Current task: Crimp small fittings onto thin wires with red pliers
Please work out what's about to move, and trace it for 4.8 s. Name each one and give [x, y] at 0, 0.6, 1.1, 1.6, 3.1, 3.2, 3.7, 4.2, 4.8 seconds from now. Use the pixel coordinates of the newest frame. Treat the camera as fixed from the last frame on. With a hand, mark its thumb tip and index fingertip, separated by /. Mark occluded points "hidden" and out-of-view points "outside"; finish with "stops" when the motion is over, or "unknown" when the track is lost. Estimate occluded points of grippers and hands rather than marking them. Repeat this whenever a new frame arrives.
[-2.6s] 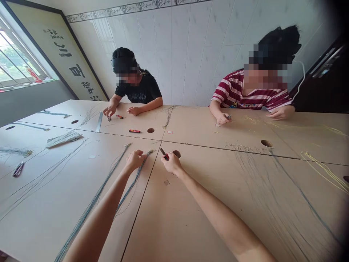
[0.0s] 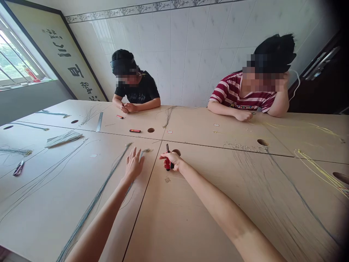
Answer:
red-handled pliers: [170, 153] [182, 149] [239, 122] [234, 149] [241, 164] [240, 166] [226, 162] stops
thin wire with small fitting: [158, 149] [166, 145] [222, 127] [213, 153] [213, 165] [212, 164] [206, 159] [209, 160] [208, 161]
left hand: [143, 156]/[141, 150] [149, 172]/[146, 163] [149, 172]/[146, 162] [151, 169]/[153, 160] [203, 158]/[202, 163] [201, 157]/[199, 161] [199, 155]/[202, 159] [204, 157]/[209, 161] [203, 161]/[210, 156]

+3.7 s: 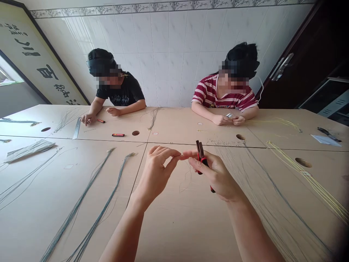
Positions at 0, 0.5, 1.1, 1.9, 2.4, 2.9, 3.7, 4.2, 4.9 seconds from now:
thin wire with small fitting: [184, 159] [187, 160] [187, 161] [186, 162] [187, 163] [186, 160] [189, 165] stops
left hand: [178, 156]/[181, 159] [182, 158]/[187, 161] [181, 161]/[188, 156] [181, 161]/[183, 165] [183, 162]/[186, 166] [182, 160]/[185, 164] [184, 164]/[190, 167] [186, 165]/[191, 168] [187, 168]/[190, 170]
right hand: [189, 157]/[184, 156] [190, 155]/[193, 166] [188, 158]/[192, 167] [190, 162]/[189, 168] [190, 162]/[193, 172] [190, 161]/[191, 164] [191, 164]/[194, 171] [190, 164]/[195, 173] [191, 165]/[199, 174]

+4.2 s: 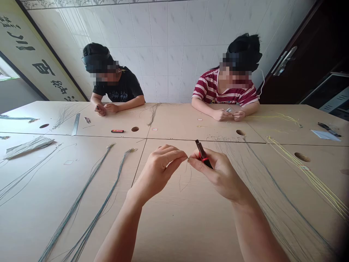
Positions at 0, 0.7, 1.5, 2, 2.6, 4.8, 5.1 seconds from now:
red-handled pliers: [204, 156] [204, 157] [193, 160] [190, 160] [201, 154] [207, 149] [206, 151]
thin wire with small fitting: [188, 160] [189, 161] [181, 153] [180, 157] [185, 152] [192, 147] [190, 148]
left hand: [185, 158]/[189, 162] [186, 162]/[189, 164] [180, 150]/[184, 153] [180, 156]/[193, 159] [180, 153]/[185, 161] [165, 244]/[174, 220] [183, 157]/[181, 141]
right hand: [189, 158]/[194, 166] [190, 159]/[198, 167] [189, 160]/[183, 154] [189, 157]/[184, 153] [191, 150]/[189, 156] [194, 146]/[198, 155] [193, 149]/[197, 156]

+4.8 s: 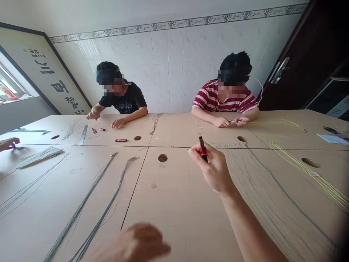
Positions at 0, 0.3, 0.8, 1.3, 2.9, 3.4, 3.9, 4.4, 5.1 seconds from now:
red-handled pliers: [203, 152] [203, 154] [201, 155] [204, 161] [211, 156] [206, 163] [205, 162] [201, 162] [200, 162]
thin wire with small fitting: [189, 151] [187, 152] [185, 151] [185, 153] [191, 150] [184, 154] [186, 151] [184, 155] [183, 155]
left hand: [163, 248]/[173, 225] [180, 160]/[179, 146] [188, 184]/[208, 245] [70, 148]/[82, 131] [158, 169]/[205, 205] [151, 138]/[172, 132] [178, 142]/[184, 157] [179, 157]/[179, 162] [179, 156]/[178, 161]
right hand: [191, 150]/[196, 159] [190, 152]/[194, 160] [190, 152]/[193, 161] [191, 156]/[192, 164] [199, 151]/[200, 159] [193, 157]/[194, 163] [191, 157]/[192, 163] stops

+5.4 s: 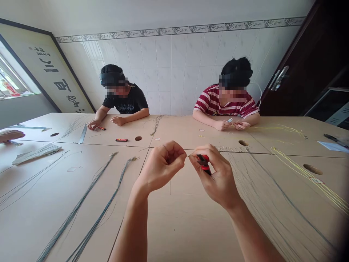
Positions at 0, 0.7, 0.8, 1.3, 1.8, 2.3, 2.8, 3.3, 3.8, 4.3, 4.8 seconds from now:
red-handled pliers: [203, 162] [202, 163] [202, 164] [201, 164] [195, 161] [196, 162] [197, 162] [197, 162] [198, 161] [201, 162] [205, 163]
thin wire with small fitting: [188, 156] [187, 156] [188, 155] [185, 156] [177, 151] [177, 152] [180, 154] [181, 154] [181, 154] [185, 155] [186, 154]
left hand: [183, 157]/[182, 161] [181, 156]/[184, 162] [184, 156]/[183, 162] [180, 157]/[180, 160] [171, 153]/[170, 156] [172, 153]/[171, 157] [175, 156]/[175, 158] [176, 157]/[176, 159] [176, 156]/[176, 159] [183, 160]/[181, 160] [167, 143]/[171, 152]
right hand: [194, 159]/[195, 164] [194, 160]/[192, 163] [193, 160]/[192, 164] [191, 161]/[189, 161] [194, 162]/[192, 164] [189, 163]/[201, 170] [192, 163]/[203, 170] [194, 165]/[204, 169] [196, 165]/[204, 169] [200, 165]/[208, 170] [201, 167]/[211, 174]

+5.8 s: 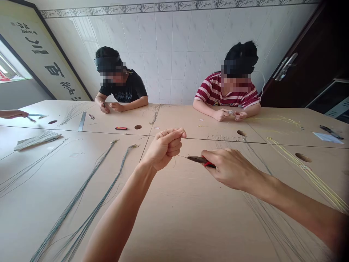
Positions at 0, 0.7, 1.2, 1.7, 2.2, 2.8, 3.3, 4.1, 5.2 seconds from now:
red-handled pliers: [203, 161] [203, 165] [213, 167] [214, 170] [211, 154] [208, 155] [211, 151] [209, 155] [210, 155]
thin wire with small fitting: [183, 156] [184, 159] [189, 154] [194, 157] [191, 153] [189, 154] [192, 153] stops
left hand: [184, 131]/[182, 138] [183, 132]/[181, 139] [182, 139]/[182, 137] [192, 158]/[189, 161] [189, 152]/[185, 158] [185, 152]/[181, 158] [187, 155]/[183, 161] [188, 153]/[188, 157] [189, 156]/[188, 161]
right hand: [207, 162]/[210, 167] [205, 167]/[212, 171] [200, 178]/[208, 184] [200, 179]/[207, 188] [195, 156]/[197, 155] [194, 155]/[201, 162] [196, 152]/[200, 161] [194, 151]/[199, 160] [195, 154]/[200, 163]

